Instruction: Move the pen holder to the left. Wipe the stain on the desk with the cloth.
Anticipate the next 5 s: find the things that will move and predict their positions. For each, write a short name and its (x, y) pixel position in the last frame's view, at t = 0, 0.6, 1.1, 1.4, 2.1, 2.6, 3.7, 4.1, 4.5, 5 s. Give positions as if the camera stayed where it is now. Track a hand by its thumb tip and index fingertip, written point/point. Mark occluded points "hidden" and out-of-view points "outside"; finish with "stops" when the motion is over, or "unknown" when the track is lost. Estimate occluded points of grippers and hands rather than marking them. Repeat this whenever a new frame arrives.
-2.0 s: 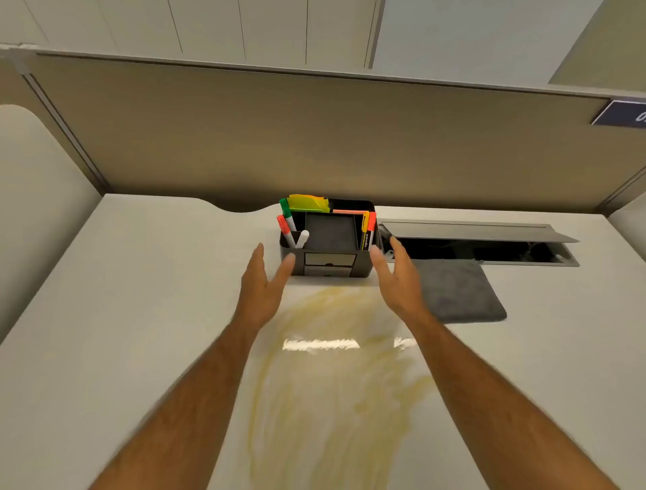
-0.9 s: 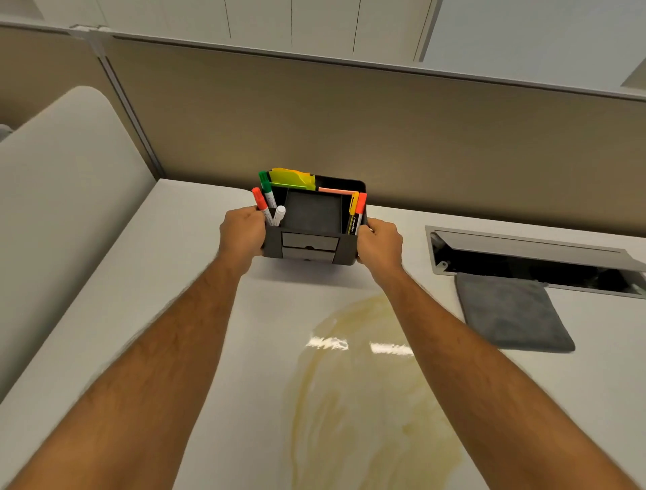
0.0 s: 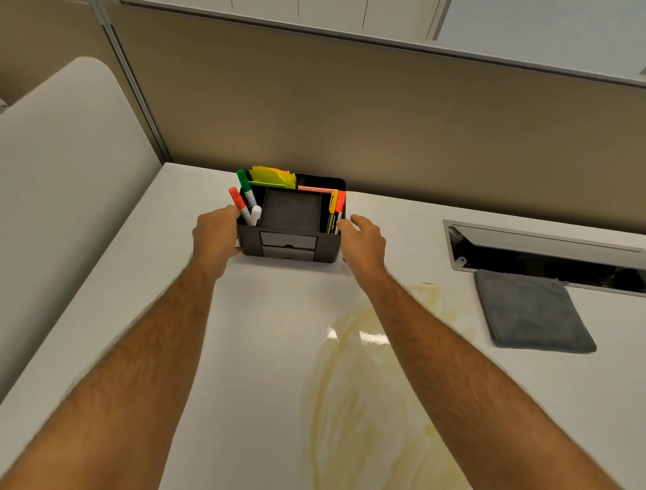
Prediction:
gray cloth: (533, 311) (533, 311) (529, 309) (530, 308) (497, 335) (493, 334) (544, 371) (516, 363) (493, 343) (502, 342)
left hand: (234, 212)/(239, 215) (294, 296)/(273, 279) (314, 360)/(290, 312) stops
right hand: (344, 220)/(352, 216) (465, 272)/(466, 267) (493, 311)/(505, 316) (507, 308)/(506, 306) (538, 366)/(530, 348) (510, 311)/(538, 313) (539, 335)/(528, 326) (509, 320)/(488, 318) (474, 342)/(470, 307) (482, 313)/(524, 310)

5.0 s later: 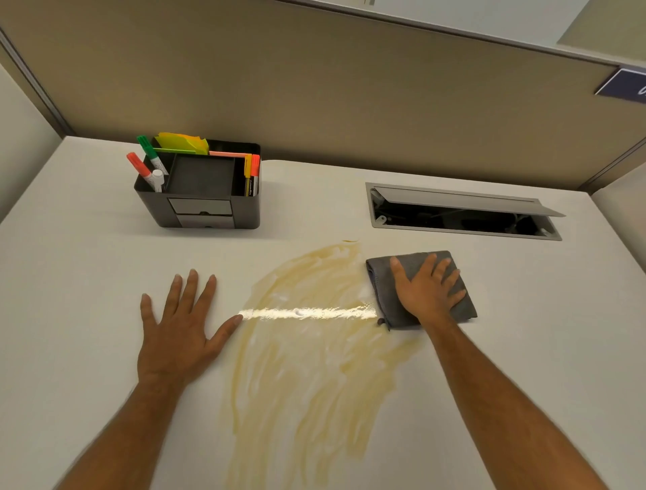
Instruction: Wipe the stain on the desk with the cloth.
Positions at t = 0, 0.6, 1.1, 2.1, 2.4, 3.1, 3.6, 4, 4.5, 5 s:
gray cloth: (420, 290) (419, 291) (417, 273) (422, 371) (416, 356) (398, 265) (392, 288) (402, 362) (392, 378) (374, 288)
right hand: (395, 262)/(434, 258) (403, 254)/(425, 244) (385, 257)/(389, 233) (390, 344)/(404, 313) (389, 327)/(408, 301) (370, 244)/(383, 224) (342, 279)/(361, 244) (340, 350)/(371, 306) (332, 354)/(373, 313) (324, 266)/(363, 241)

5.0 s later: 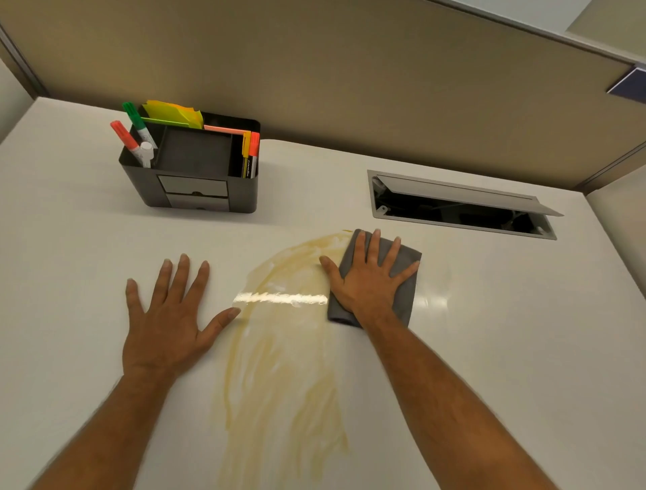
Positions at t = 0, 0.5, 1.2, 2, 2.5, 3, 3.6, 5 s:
gray cloth: (374, 281) (368, 251) (360, 313) (371, 441) (353, 395) (347, 295) (339, 264) (333, 457)
left hand: (228, 307)/(201, 263) (230, 309)/(202, 263) (230, 309)/(200, 263) (226, 328)/(198, 276) stops
right hand: (324, 256)/(364, 231) (317, 248)/(336, 207) (303, 323)/(318, 266) (294, 433)/(334, 365) (289, 374)/(333, 323) (292, 273)/(333, 242) (280, 261)/(306, 217) (250, 449)/(300, 374)

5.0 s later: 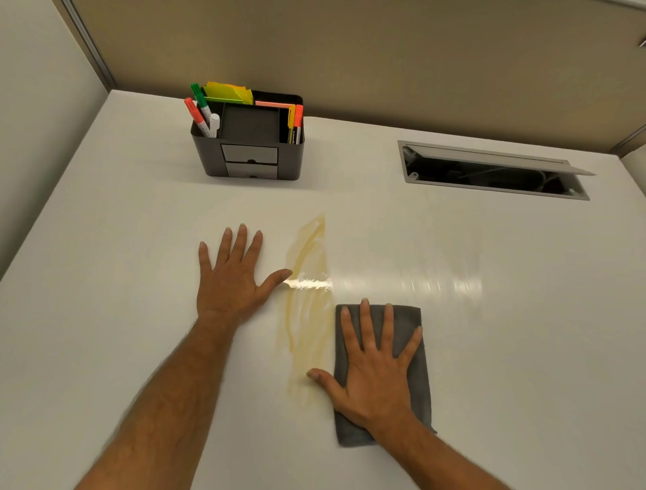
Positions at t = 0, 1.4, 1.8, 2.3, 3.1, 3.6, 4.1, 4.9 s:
gray cloth: (383, 374) (352, 235) (349, 228) (344, 255) (354, 358) (340, 367) (327, 310) (325, 244)
left hand: (282, 268)/(255, 230) (261, 254)/(226, 221) (261, 254)/(227, 221) (262, 254)/(227, 221) (262, 255)/(227, 222) (262, 256)/(226, 223) (249, 250)/(227, 224) (248, 249)/(228, 223)
right hand: (312, 366)/(349, 311) (299, 220)/(335, 190) (295, 226)/(317, 186) (287, 271)/(301, 221) (284, 379)/(307, 307) (269, 356)/(315, 307) (267, 289)/(313, 251) (275, 240)/(287, 203)

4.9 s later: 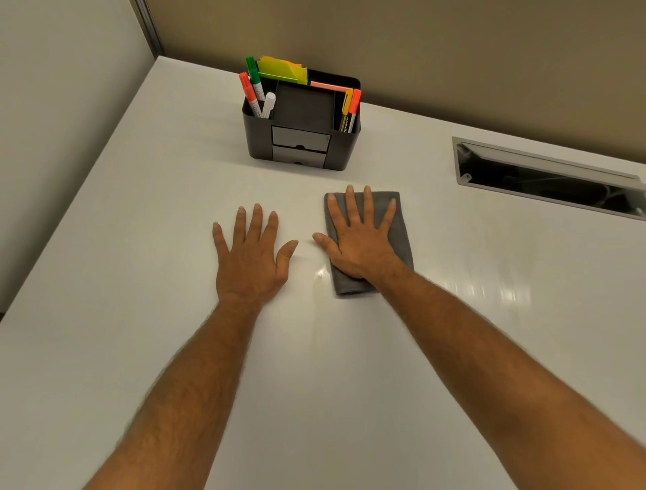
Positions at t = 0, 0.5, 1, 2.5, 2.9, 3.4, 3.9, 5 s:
gray cloth: (368, 242) (361, 283) (364, 362) (444, 329) (417, 334) (345, 351) (356, 366) (447, 368)
left hand: (292, 241)/(270, 211) (291, 242)/(270, 212) (293, 243)/(270, 212) (300, 245)/(270, 212) stops
right hand: (317, 234)/(332, 195) (314, 288)/(309, 245) (322, 383)/(298, 339) (407, 312)/(430, 268) (368, 329)/(388, 276) (294, 371)/(304, 304) (318, 403)/(301, 332) (397, 387)/(403, 319)

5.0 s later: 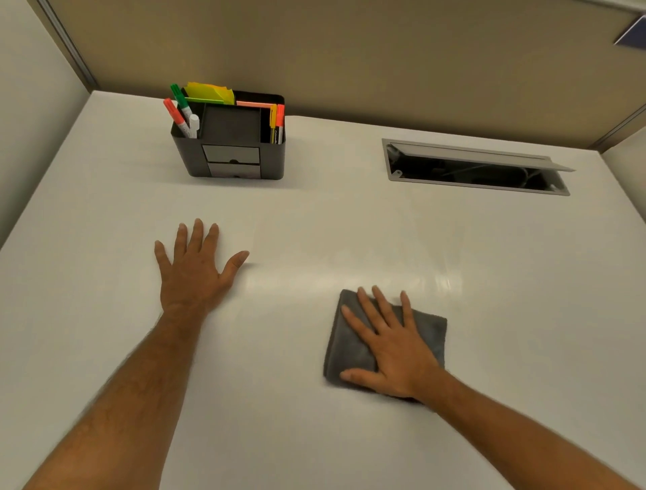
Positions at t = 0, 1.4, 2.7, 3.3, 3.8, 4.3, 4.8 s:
gray cloth: (386, 347) (396, 211) (364, 256) (449, 273) (431, 301) (359, 314) (411, 355)
left hand: (241, 252)/(211, 225) (277, 230)/(247, 208) stops
right hand: (342, 372)/(343, 308) (365, 200)/(378, 173) (326, 255)/(339, 217) (415, 259)/(430, 228) (388, 282)/(414, 249) (318, 317)/(334, 268) (372, 363)/(380, 308)

